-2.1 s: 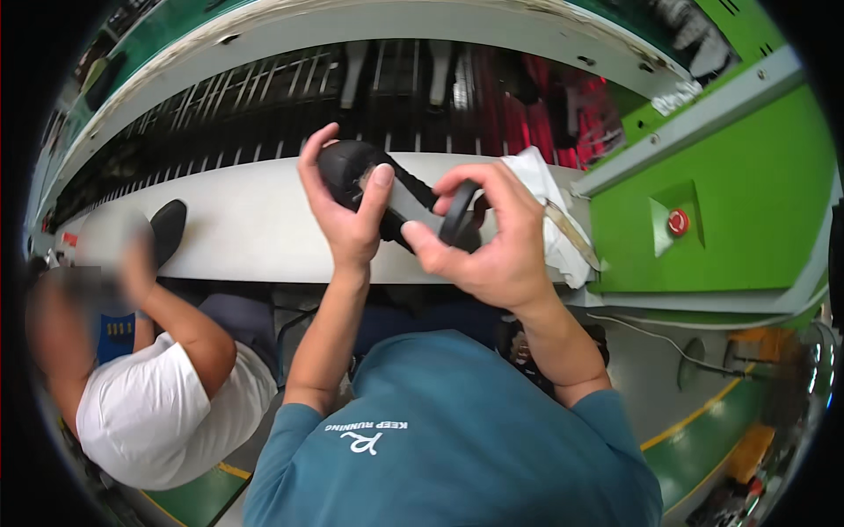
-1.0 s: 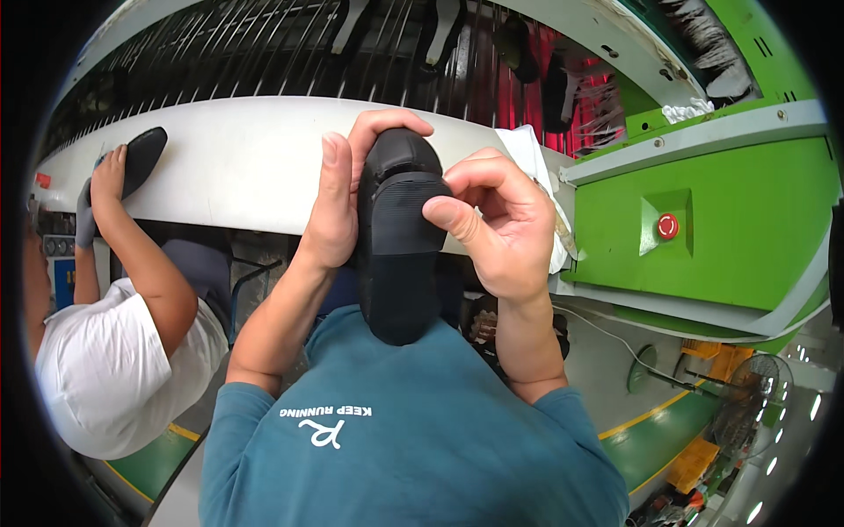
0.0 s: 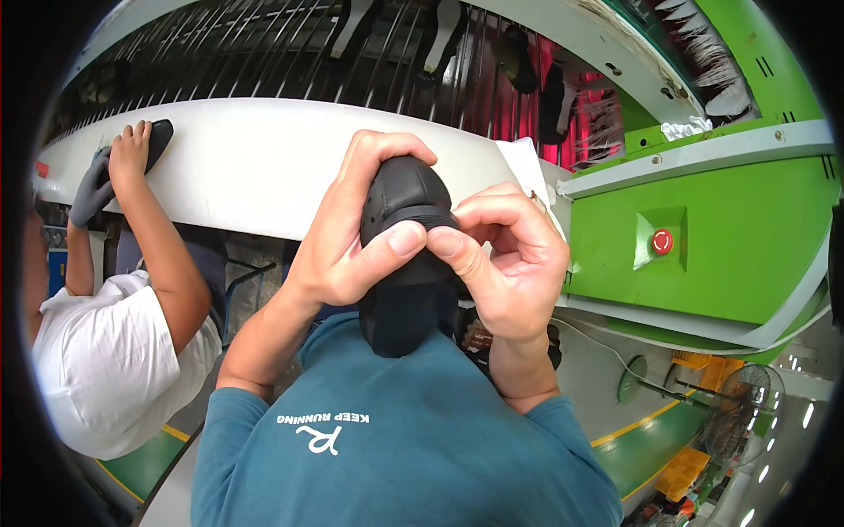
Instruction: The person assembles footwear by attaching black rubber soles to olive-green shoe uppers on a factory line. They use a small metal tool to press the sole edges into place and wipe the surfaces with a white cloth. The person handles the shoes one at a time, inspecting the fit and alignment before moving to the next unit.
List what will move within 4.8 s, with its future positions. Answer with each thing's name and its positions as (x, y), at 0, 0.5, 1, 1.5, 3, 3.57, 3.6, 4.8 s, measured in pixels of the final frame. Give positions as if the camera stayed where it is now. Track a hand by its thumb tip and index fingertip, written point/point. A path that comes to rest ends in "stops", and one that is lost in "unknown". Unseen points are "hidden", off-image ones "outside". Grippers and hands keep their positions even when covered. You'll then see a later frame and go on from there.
black dotted shoe with sole on olive last: (406, 250) (377, 256) (353, 255) (361, 252) (362, 236) (369, 231) (370, 230) (385, 186)
left hand: (421, 243)/(421, 154) (367, 252)/(372, 167) (324, 262)/(328, 168) (313, 252)/(305, 161) (313, 259)/(297, 225) (306, 249)/(293, 212) (305, 248)/(293, 212) (380, 223)/(324, 159)
right hand: (428, 238)/(453, 221) (375, 264)/(413, 233) (346, 286)/(376, 253) (333, 270)/(360, 190) (353, 252)/(371, 229) (408, 237)/(415, 224) (409, 236)/(416, 224) (425, 205)/(432, 185)

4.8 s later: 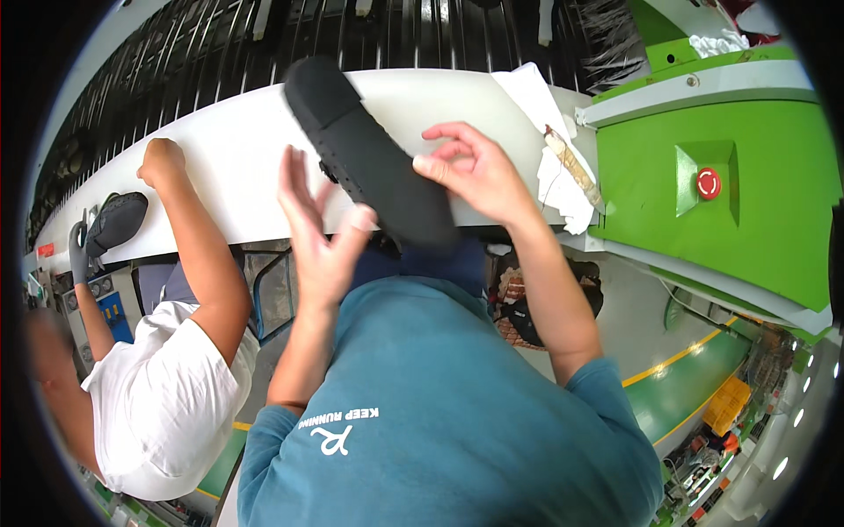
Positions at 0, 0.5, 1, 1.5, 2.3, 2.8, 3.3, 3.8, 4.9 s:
black dotted shoe with sole on olive last: (369, 155) (414, 153) (434, 144) (431, 156) (393, 153) (348, 177) (370, 207) (499, 188) (419, 166)
left hand: (363, 206)/(289, 149) (361, 217)/(353, 156) (354, 222)/(344, 157) (349, 199)/(347, 151) (382, 186)/(352, 164) (313, 225)/(292, 184) (331, 222)/(366, 49) (434, 212)/(454, 92) (450, 216)/(396, 93)
right hand: (418, 166)/(425, 139) (480, 155)/(485, 135) (475, 161)/(482, 155) (471, 154)/(480, 146) (413, 177)/(456, 148) (430, 172)/(449, 113) (386, 187)/(374, 97) (449, 206)/(474, 141) (459, 187)/(460, 59)

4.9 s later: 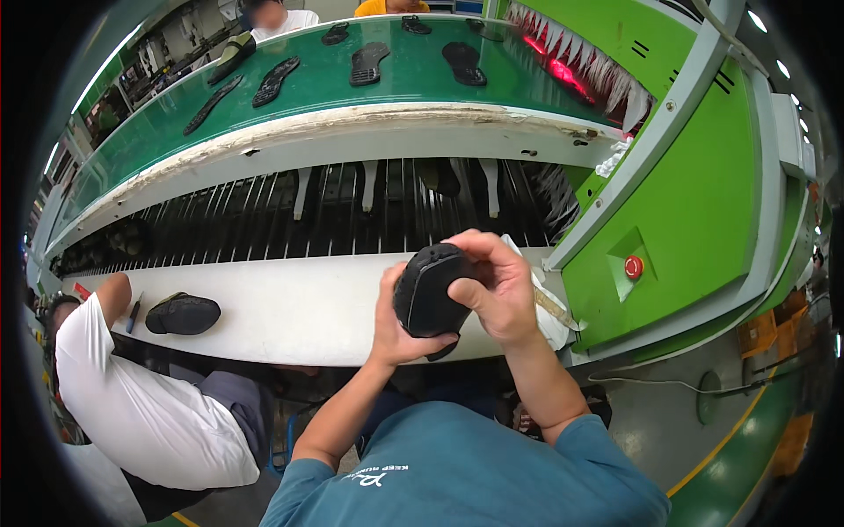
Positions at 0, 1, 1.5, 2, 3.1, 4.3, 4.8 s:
black dotted shoe with sole on olive last: (433, 292) (448, 267) (236, 138) (287, 64) (270, 71) stops
black rubber sole: (570, 79) (570, 79) (570, 79) (570, 79) (520, 185) (450, 275) (456, 282)
left hand: (455, 341)/(418, 266) (452, 344)/(416, 252) (310, 207)/(256, 146) (295, 56)/(273, 43) (422, 273)/(432, 258) (298, 199)/(277, 185) (304, 232)/(276, 203)
right hand: (448, 295)/(445, 244) (413, 274)/(438, 205) (458, 153)/(482, 89) (461, 120)/(479, 108) (520, 177)/(496, 156) (437, 293)/(436, 288) (441, 283)/(437, 279)

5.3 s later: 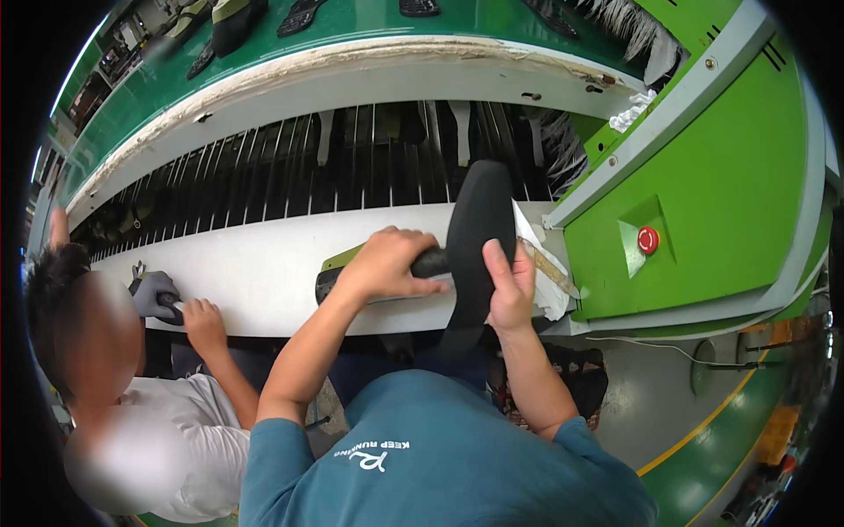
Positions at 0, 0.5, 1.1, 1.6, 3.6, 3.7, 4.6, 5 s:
black rubber sole: (477, 250) (457, 285) (446, 303) (460, 298) (415, 291) (415, 291) (421, 295) (424, 308)
black dotted shoe upper on olive last: (382, 274) (376, 260) (399, 255) (399, 249) (399, 249) (399, 250) (405, 254) (408, 269)
left hand: (441, 285)/(427, 247) (382, 249)/(370, 206) (390, 246)/(416, 210) (394, 229)/(412, 199) (280, 220)/(420, 202) (280, 219)/(421, 203) (391, 247)/(428, 204) (413, 271)/(437, 224)
right hand: (491, 246)/(476, 236) (467, 308)/(456, 276) (454, 325)/(445, 296) (465, 321)/(454, 286) (430, 299)/(431, 304) (430, 299)/(430, 304) (435, 302)/(437, 307) (438, 313)/(445, 321)

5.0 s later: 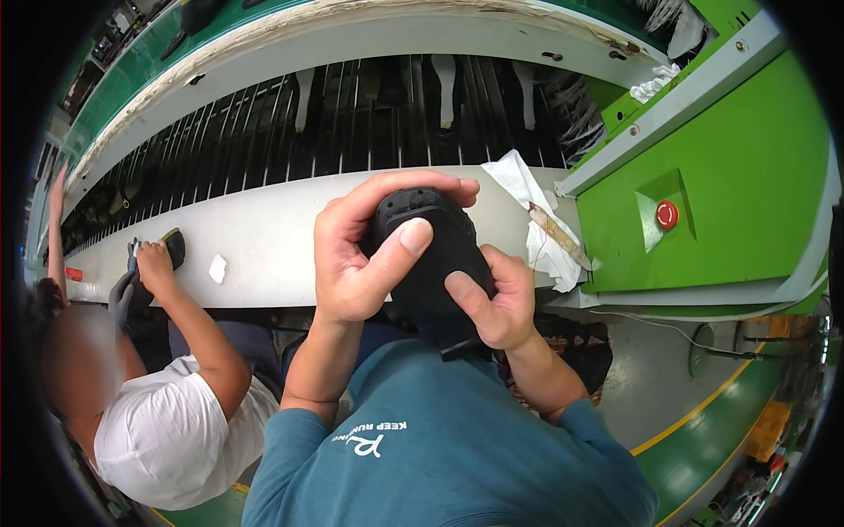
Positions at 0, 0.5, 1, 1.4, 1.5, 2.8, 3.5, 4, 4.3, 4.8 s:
black rubber sole: (435, 274) (421, 284) (424, 254) (442, 214) (443, 202) (449, 185) (450, 200) (430, 213) (411, 242) (348, 288)
black dotted shoe upper on olive last: (415, 231) (407, 242) (400, 218) (413, 213) (411, 200) (425, 196) (430, 184) (410, 183) (394, 215) (342, 250)
left hand: (425, 231)/(450, 180) (425, 244)/(438, 202) (405, 195)/(430, 167) (355, 122)/(448, 116) (355, 122)/(433, 110) (375, 112)/(436, 108) (408, 161)/(420, 114) (382, 185)/(408, 145) (383, 219)/(392, 169) (318, 280)/(319, 224)
right hand: (448, 279)/(455, 288) (434, 297)/(448, 298) (424, 260)/(434, 250) (430, 182)/(437, 177) (421, 166)/(440, 170) (422, 152)/(464, 170) (429, 174)/(455, 175) (407, 219)/(442, 200) (402, 253)/(426, 227) (370, 273)/(396, 255)

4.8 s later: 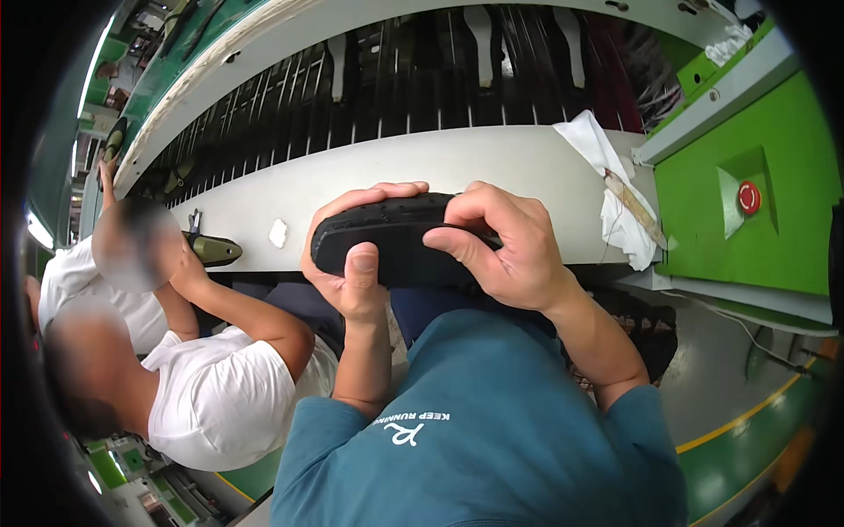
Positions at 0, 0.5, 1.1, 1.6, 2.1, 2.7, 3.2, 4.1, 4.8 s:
black rubber sole: (402, 257) (409, 266) (427, 291) (418, 330) (419, 288) (414, 295) (407, 302) (472, 272) (435, 214)
black dotted shoe upper on olive last: (396, 217) (412, 228) (434, 256) (430, 283) (414, 258) (414, 266) (401, 275) (455, 248) (429, 185)
left hand: (366, 249)/(372, 190) (348, 259)/(366, 211) (404, 321)/(371, 234) (434, 349)/(384, 279) (400, 311)/(360, 246) (408, 312)/(382, 253) (382, 319)/(381, 255) (469, 289)/(481, 228) (348, 238)/(362, 226)
right hand: (427, 242)/(456, 223) (421, 245)/(453, 234) (442, 280)/(480, 257) (444, 331)/(442, 316) (428, 302)/(429, 255) (427, 305)/(420, 268) (422, 298)/(428, 269) (464, 280)/(450, 215) (510, 225)/(516, 180)

